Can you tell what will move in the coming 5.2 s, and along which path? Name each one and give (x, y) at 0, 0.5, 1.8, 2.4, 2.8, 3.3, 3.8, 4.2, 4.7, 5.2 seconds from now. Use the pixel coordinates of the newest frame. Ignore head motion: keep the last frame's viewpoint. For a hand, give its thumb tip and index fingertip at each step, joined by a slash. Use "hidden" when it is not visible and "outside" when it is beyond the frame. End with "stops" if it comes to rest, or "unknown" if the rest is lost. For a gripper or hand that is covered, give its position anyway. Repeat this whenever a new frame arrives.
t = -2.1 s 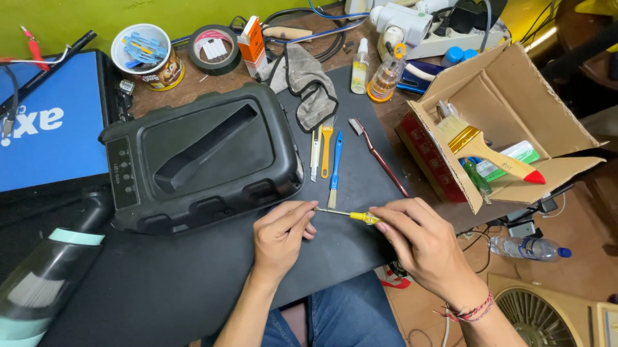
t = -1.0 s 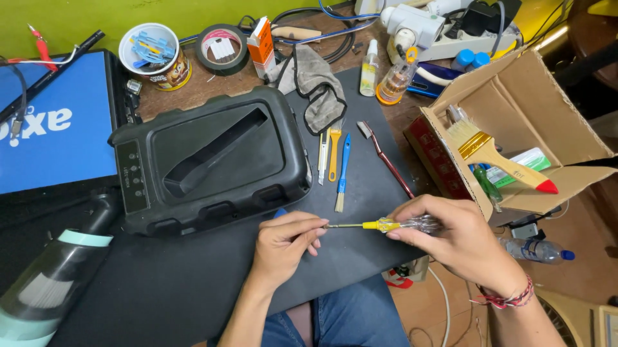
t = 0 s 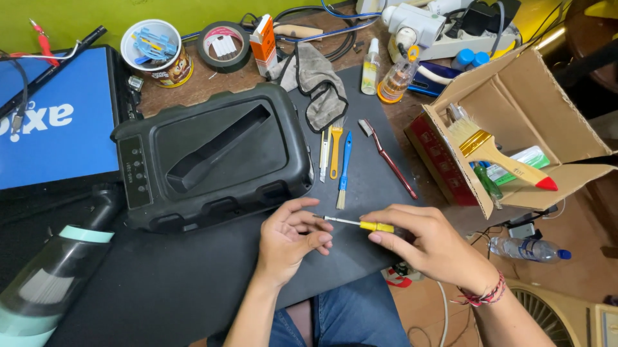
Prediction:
yellow and clear screwdriver: (375, 227) (355, 187) hidden hidden hidden hidden hidden hidden hidden hidden
small screw: (320, 217) (312, 189) hidden hidden hidden hidden hidden hidden hidden hidden
left hand: (330, 237)/(319, 204) (315, 224)/(308, 213) (276, 211)/(244, 195) stops
right hand: (372, 238)/(360, 223) (361, 197)/(367, 190) (328, 189)/(311, 174) (307, 168)/(322, 158) (311, 161)/(333, 160) (296, 188)/(316, 149) (309, 167)/(320, 159) (306, 167)/(317, 158) (295, 180)/(330, 160) (314, 160)/(315, 157)

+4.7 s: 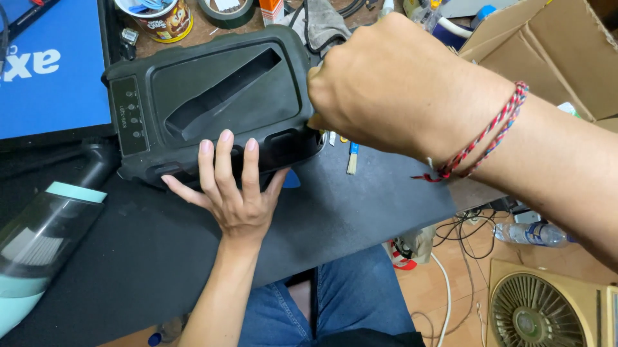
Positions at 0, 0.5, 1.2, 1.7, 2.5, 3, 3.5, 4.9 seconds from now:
right hand: (311, 122)/(352, 97) (335, 96)/(335, 95) (310, 141)/(332, 91) (317, 97)/(324, 102) (336, 94)/(323, 98) (319, 103)/(319, 106) (316, 106)/(328, 106) (311, 125)/(341, 119)

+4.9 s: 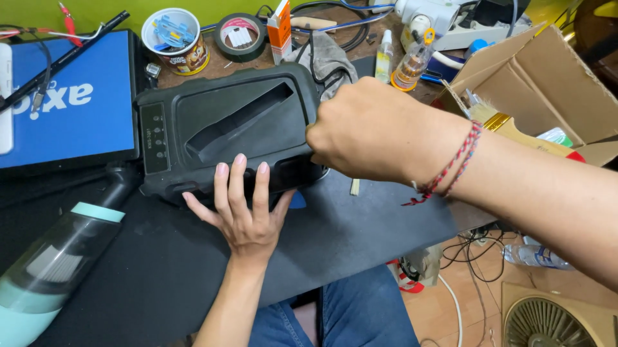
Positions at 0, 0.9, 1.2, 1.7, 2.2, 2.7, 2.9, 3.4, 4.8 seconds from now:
yellow and clear screwdriver: hidden hidden hidden hidden (292, 207) (292, 207) (292, 207) (292, 207) (384, 166)
left hand: (295, 187)/(266, 168) (296, 186)/(264, 167) (296, 185)/(262, 167) (179, 197)/(140, 183) (180, 187)/(151, 167) (152, 180)/(153, 150) (157, 177)/(154, 147) (164, 177)/(158, 144) (201, 190)/(167, 163)
right hand: (317, 151)/(344, 144) (319, 160)/(337, 138) (337, 134)/(334, 133) (313, 161)/(328, 130) (322, 199)/(334, 163) (353, 144)/(339, 123) (347, 125)/(331, 114) (348, 123)/(334, 112) (420, 164)/(416, 138)

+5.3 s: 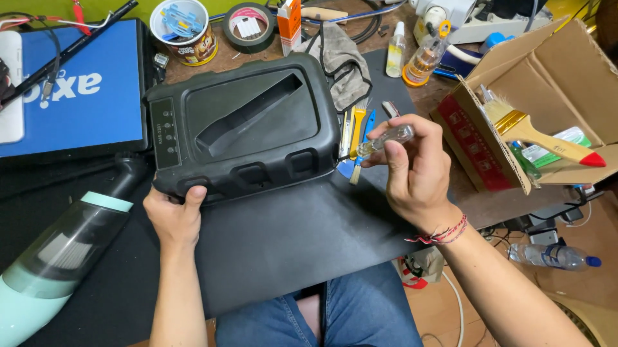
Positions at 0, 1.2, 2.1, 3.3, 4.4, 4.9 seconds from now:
yellow and clear screwdriver: (371, 147) hidden hidden hidden hidden (366, 59)
left hand: (206, 183)/(185, 183) (200, 185)/(183, 171) (199, 185)/(178, 161) (206, 182)/(177, 163) (209, 184)/(170, 152) (197, 183)/(166, 151)
right hand: (393, 143)/(396, 124) (351, 136)/(355, 147) (352, 128)/(347, 133) (344, 135)/(364, 140) (341, 134)/(356, 138) (380, 61)/(449, 63)

